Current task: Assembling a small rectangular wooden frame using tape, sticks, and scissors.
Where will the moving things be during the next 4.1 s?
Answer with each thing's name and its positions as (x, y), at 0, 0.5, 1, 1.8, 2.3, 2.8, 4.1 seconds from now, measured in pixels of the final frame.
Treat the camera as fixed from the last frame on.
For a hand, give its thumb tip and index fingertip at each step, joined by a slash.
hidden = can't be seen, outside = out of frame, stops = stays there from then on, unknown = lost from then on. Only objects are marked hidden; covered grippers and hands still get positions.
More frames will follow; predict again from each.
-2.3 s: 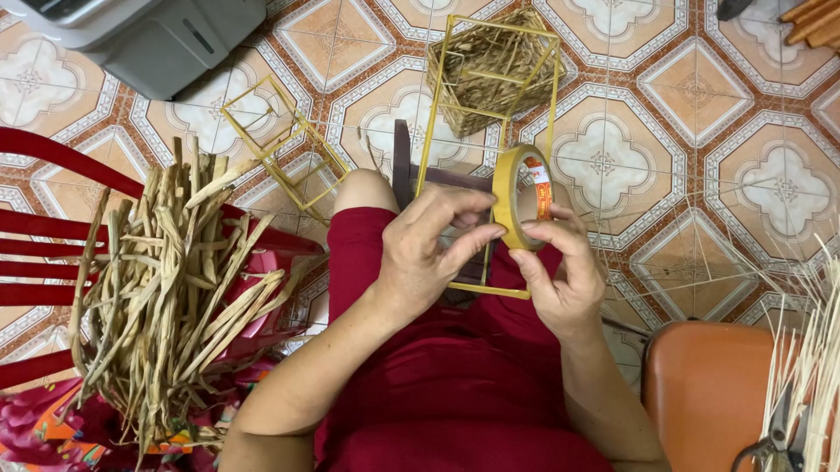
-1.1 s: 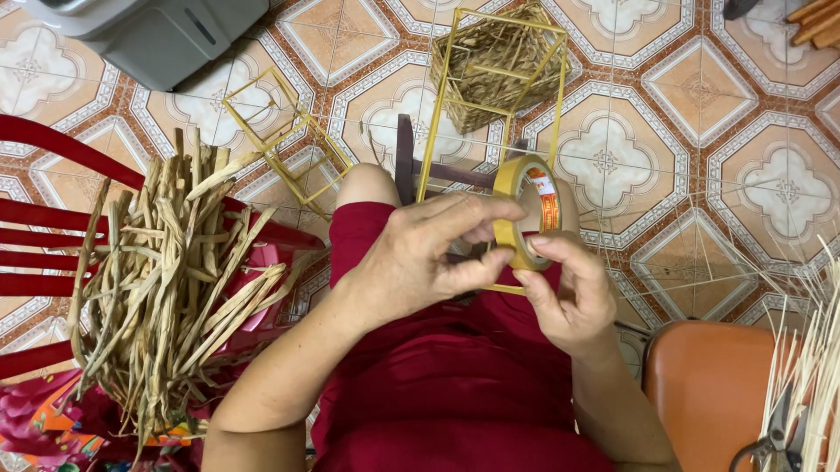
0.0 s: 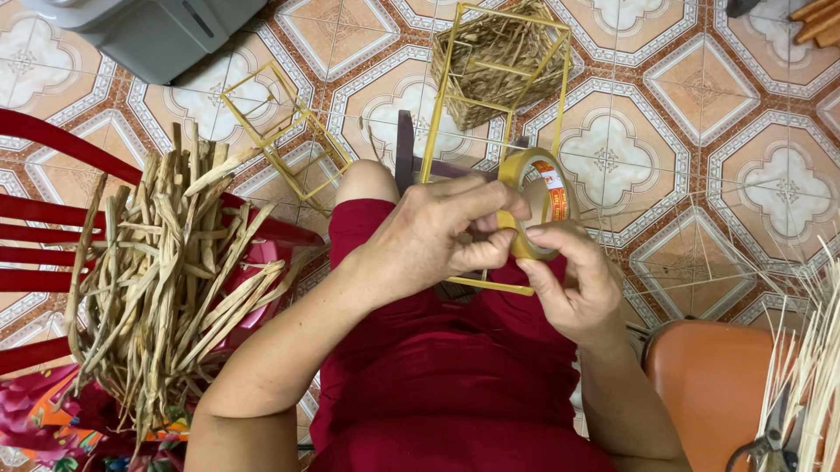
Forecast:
roll of yellow tape: (533, 202) (532, 203) (533, 201) (528, 193) (549, 188) (546, 190) (536, 194)
left hand: (510, 235)/(518, 212) (512, 240)/(517, 209) (513, 240)/(524, 204) (505, 227)/(515, 195) (516, 235)/(507, 215) (513, 217)/(501, 210) (508, 228)/(527, 200)
right hand: (520, 261)/(541, 232) (517, 263)/(540, 232) (522, 264)/(547, 230) (510, 247)/(530, 211) (523, 237)/(548, 206) (521, 229)/(540, 205) (520, 243)/(539, 213)

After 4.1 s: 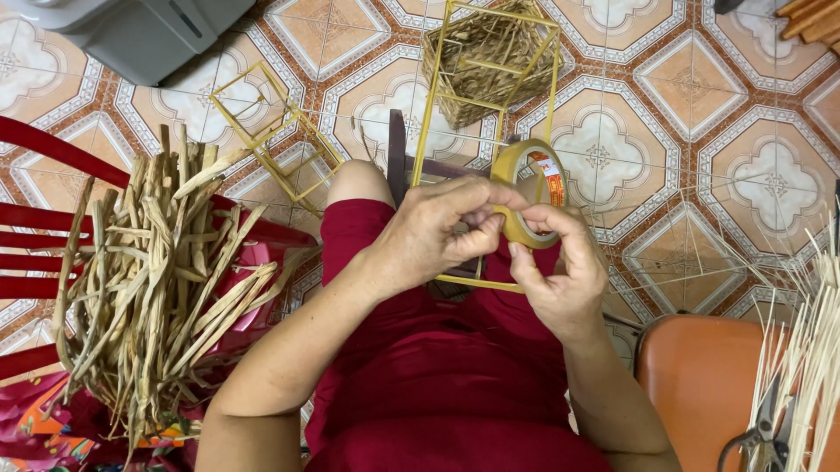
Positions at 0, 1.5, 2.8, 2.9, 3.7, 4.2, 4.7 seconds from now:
roll of yellow tape: (528, 191) (532, 193) (544, 190) (545, 189) (560, 185) (565, 183) (542, 188)
left hand: (500, 226)/(518, 197) (512, 227)/(519, 201) (516, 224)/(529, 206) (517, 220)/(529, 204) (525, 224)/(518, 204) (526, 216)/(512, 207) (514, 206)/(509, 202)
right hand: (512, 241)/(530, 210) (513, 243)/(533, 208) (522, 241)/(547, 208) (521, 240)/(548, 207) (531, 229)/(557, 197) (527, 222)/(555, 200) (529, 231)/(549, 196)

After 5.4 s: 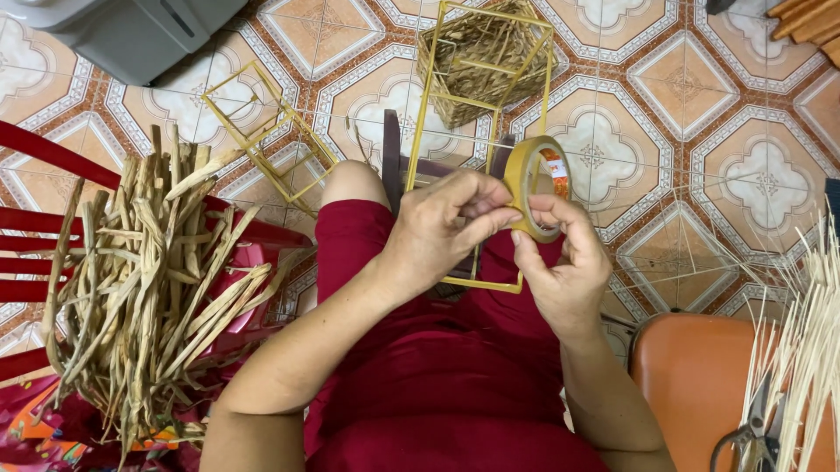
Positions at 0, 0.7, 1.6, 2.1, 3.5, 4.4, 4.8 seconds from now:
roll of yellow tape: (538, 187) (488, 245) (503, 206) (477, 168) (468, 116) (601, 126) (592, 153)
left hand: (515, 216)/(502, 202) (468, 250)/(455, 235) (453, 197)/(460, 185) (440, 148)/(442, 129) (416, 105)/(412, 97) (428, 106)/(432, 124) (428, 105)/(432, 126)
right hand: (518, 230)/(538, 199) (509, 280)/(511, 247) (525, 219)/(509, 222) (505, 175)/(491, 182) (491, 94)/(481, 116) (621, 101)/(613, 112) (595, 139)/(593, 146)

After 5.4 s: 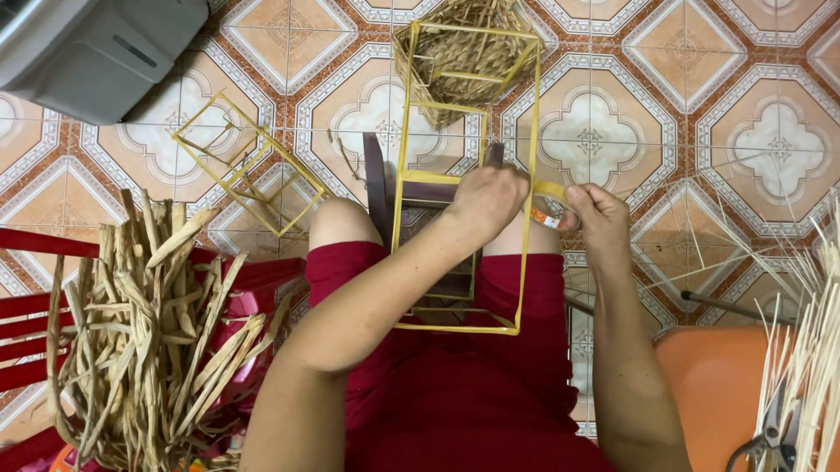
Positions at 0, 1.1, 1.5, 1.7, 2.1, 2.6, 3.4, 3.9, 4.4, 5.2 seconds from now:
roll of yellow tape: (553, 205) (445, 155) (444, 177) (420, 183) (398, 195) (598, 198) (544, 186) (542, 185) (539, 187) (482, 141)
large yellow rectangular frame: (465, 178) (429, 162) (462, 199) (462, 192) (449, 178) (449, 178) (445, 180) (444, 182) (443, 176) (456, 180)
left hand: (505, 199)/(509, 190) (384, 146)/(390, 165) (400, 172)/(408, 188) (377, 180)/(388, 187) (358, 188)/(366, 192) (358, 186)/(364, 193) (358, 193)/(355, 182) (395, 197)/(378, 172) (497, 208)/(507, 190) (454, 154)/(447, 171)
right hand: (569, 188)/(562, 200) (516, 153)/(480, 175) (484, 164)/(474, 196) (461, 174)/(447, 202) (431, 197)/(435, 208) (591, 198)/(592, 197) (540, 193)/(535, 169) (540, 193)/(530, 177) (539, 198)/(529, 181) (489, 161)/(496, 168)

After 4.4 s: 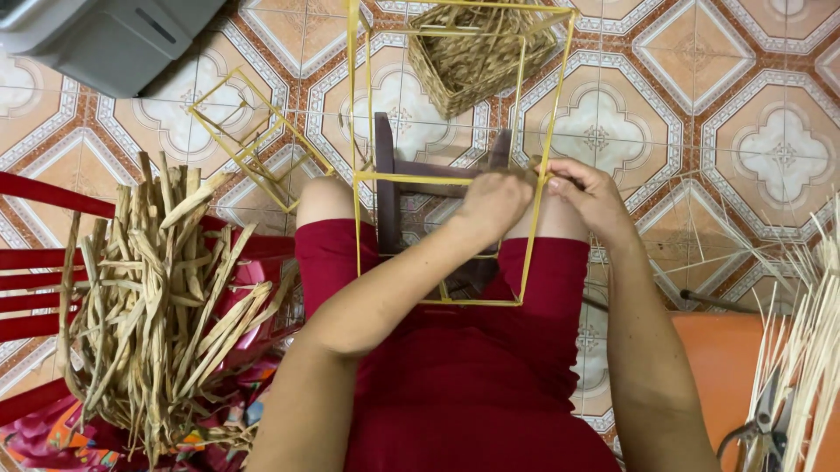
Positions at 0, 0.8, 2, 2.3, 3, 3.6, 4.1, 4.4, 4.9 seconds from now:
roll of yellow tape: (549, 172) (496, 118) (462, 178) (569, 155) (511, 159) (510, 173) (536, 171) stops
large yellow rectangular frame: (454, 160) (470, 154) (442, 162) (434, 161) (436, 155) (431, 165) (427, 165) (424, 162) (415, 145)
left hand: (506, 193)/(517, 176) (470, 126)/(461, 144) (395, 188)/(399, 185) (382, 185)/(385, 190) (386, 172)/(355, 139) (473, 176)/(494, 154) (518, 145)/(517, 138) (513, 165)/(511, 166) (495, 170)/(513, 159)
right hand: (548, 183)/(540, 165) (503, 137)/(509, 146) (459, 190)/(478, 191) (546, 160)/(561, 163) (510, 163)/(500, 146) (510, 171)/(502, 155) (527, 165)/(532, 156) (530, 173)/(538, 165) (769, 399)/(781, 390)

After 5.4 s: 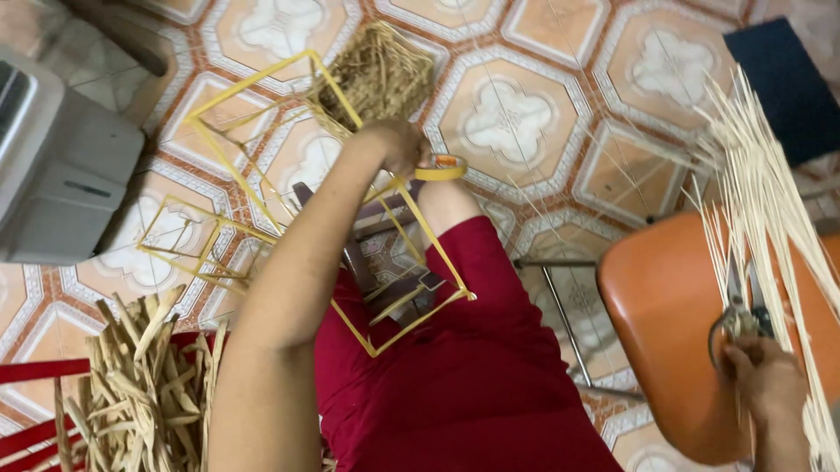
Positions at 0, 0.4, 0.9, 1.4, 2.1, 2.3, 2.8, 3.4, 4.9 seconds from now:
roll of yellow tape: (438, 168) (436, 174) (443, 165) (446, 164) (452, 140) (455, 79) (456, 122) (344, 114) (342, 206)
large yellow rectangular frame: (328, 203) (336, 211) (337, 195) (338, 193) (334, 187) (336, 186) (343, 185) (297, 160) (297, 160)
black-handled scissors: (735, 321) (770, 324) (623, 293) (446, 218) (437, 208) (430, 197) (458, 240) (443, 196) (491, 76)
left hand: (407, 179)/(420, 167) (406, 188)/(422, 174) (405, 176)/(425, 162) (408, 173)/(427, 163) (418, 158)/(433, 146) (421, 118)/(434, 107) (413, 155)/(427, 137) (350, 181)/(338, 151) (354, 237)/(352, 235)
right hand: (730, 343)/(743, 344) (785, 335)/(803, 329) (608, 296)/(612, 268) (442, 231)/(436, 219) (431, 223)/(428, 207) (423, 219)/(425, 186) (451, 260)/(453, 232) (439, 224)/(441, 188) (479, 97)/(494, 82)

